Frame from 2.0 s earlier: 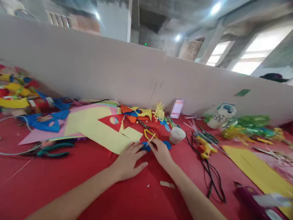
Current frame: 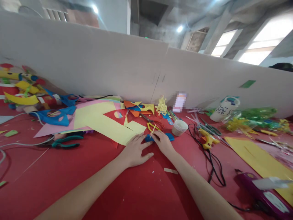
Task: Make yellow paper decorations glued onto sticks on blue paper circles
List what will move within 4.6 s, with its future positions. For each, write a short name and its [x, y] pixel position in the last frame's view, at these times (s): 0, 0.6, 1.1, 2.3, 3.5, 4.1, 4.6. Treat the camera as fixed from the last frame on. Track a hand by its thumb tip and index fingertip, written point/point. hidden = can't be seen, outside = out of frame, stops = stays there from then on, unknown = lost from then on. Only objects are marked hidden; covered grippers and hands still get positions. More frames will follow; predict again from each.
left hand: [153, 155]/[153, 143] [152, 154]/[152, 143] [152, 154]/[152, 143] [151, 155]/[150, 143] [149, 160]/[149, 144] [143, 161]/[147, 145] [143, 160]/[148, 144]

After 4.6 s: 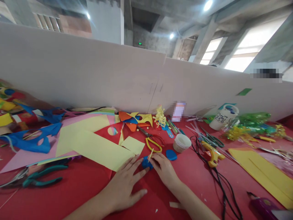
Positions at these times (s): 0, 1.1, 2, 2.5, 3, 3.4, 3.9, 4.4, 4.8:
left hand: [145, 193]/[150, 169] [150, 190]/[153, 169] [151, 190]/[154, 168] unknown
right hand: [150, 159]/[147, 162] [150, 159]/[148, 160] [151, 159]/[150, 161] [150, 158]/[149, 160] [149, 159]/[148, 160] [150, 160]/[148, 159] [150, 160]/[149, 159] [156, 163]/[154, 157] [152, 161]/[150, 155]

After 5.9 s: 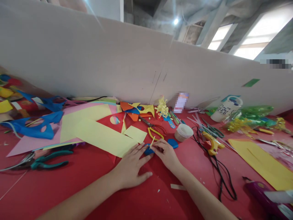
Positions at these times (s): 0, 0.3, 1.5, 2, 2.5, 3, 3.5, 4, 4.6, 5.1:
long pale yellow paper strip: [109, 139] [109, 139] [108, 139] [105, 136] [104, 137] [96, 155] [98, 182] [100, 183] stops
left hand: [152, 175]/[153, 154] [152, 175]/[154, 155] [118, 168]/[121, 154] [117, 162]/[118, 150] [117, 165]/[122, 146] [123, 174]/[124, 166] [123, 192]/[126, 191] [119, 195]/[119, 198] [117, 188]/[109, 194] [115, 188]/[128, 186]
right hand: [151, 147]/[150, 148] [152, 149]/[151, 142] [153, 152]/[152, 155] [154, 150]/[152, 152] [159, 148]/[162, 159] [141, 176]/[143, 168] [142, 186]/[140, 189] [141, 189]/[144, 190] [145, 181]/[150, 185] [146, 181]/[150, 183]

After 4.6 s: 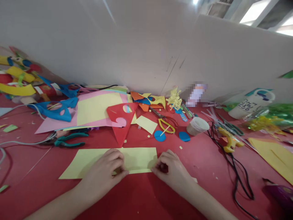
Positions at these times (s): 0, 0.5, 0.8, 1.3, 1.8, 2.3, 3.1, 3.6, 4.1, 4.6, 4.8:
long pale yellow paper strip: [112, 162] [111, 162] [112, 162] [111, 162] [111, 162] [112, 162] [115, 161] [115, 161] [116, 161] [119, 162] [122, 162]
left hand: [128, 170]/[121, 174] [126, 170]/[139, 169] [123, 170]/[140, 171] [124, 171]/[142, 171] [125, 171]/[142, 171] [124, 172]/[140, 172] [116, 172]/[113, 175] [114, 171]/[111, 174] [114, 171]/[110, 174] [104, 173]/[102, 176] [97, 173]/[95, 177]
right hand: [154, 167]/[159, 171] [155, 168]/[159, 170] [159, 168]/[158, 167] [151, 179]/[144, 175] [154, 176]/[148, 176] [166, 168]/[167, 177] [143, 184]/[133, 174] [141, 184]/[133, 175] [129, 187]/[125, 174] [124, 184]/[120, 178] [121, 187]/[120, 183]

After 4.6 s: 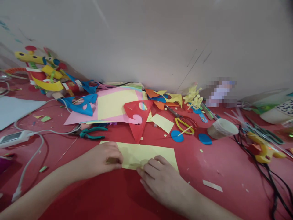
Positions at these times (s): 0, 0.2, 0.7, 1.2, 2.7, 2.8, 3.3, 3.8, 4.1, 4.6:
left hand: [124, 166]/[122, 168] [117, 165]/[115, 169] [114, 163]/[111, 165] [113, 163]/[109, 165] [102, 163]/[99, 162] [101, 162]/[98, 161] [94, 162]/[97, 165] [94, 161]/[92, 159] [90, 161]/[90, 160] [91, 161]/[92, 160]
right hand: [142, 178]/[138, 173] [139, 181]/[138, 177] [140, 179]/[136, 171] [129, 183]/[124, 170] [131, 180]/[123, 169] stops

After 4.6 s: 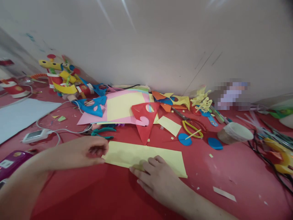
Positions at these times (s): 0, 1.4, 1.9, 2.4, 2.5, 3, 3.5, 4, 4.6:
long pale yellow paper strip: [145, 158] [145, 158] [144, 157] [155, 137] [188, 140] [172, 140] [180, 148] [178, 147] [165, 128]
right hand: [139, 180]/[131, 169] [139, 180]/[131, 169] [140, 177]/[134, 164] [181, 144]/[183, 147] [204, 126]/[202, 132] [201, 114]/[185, 123] [203, 115]/[197, 121] [206, 114]/[196, 125] [182, 123]/[179, 134]

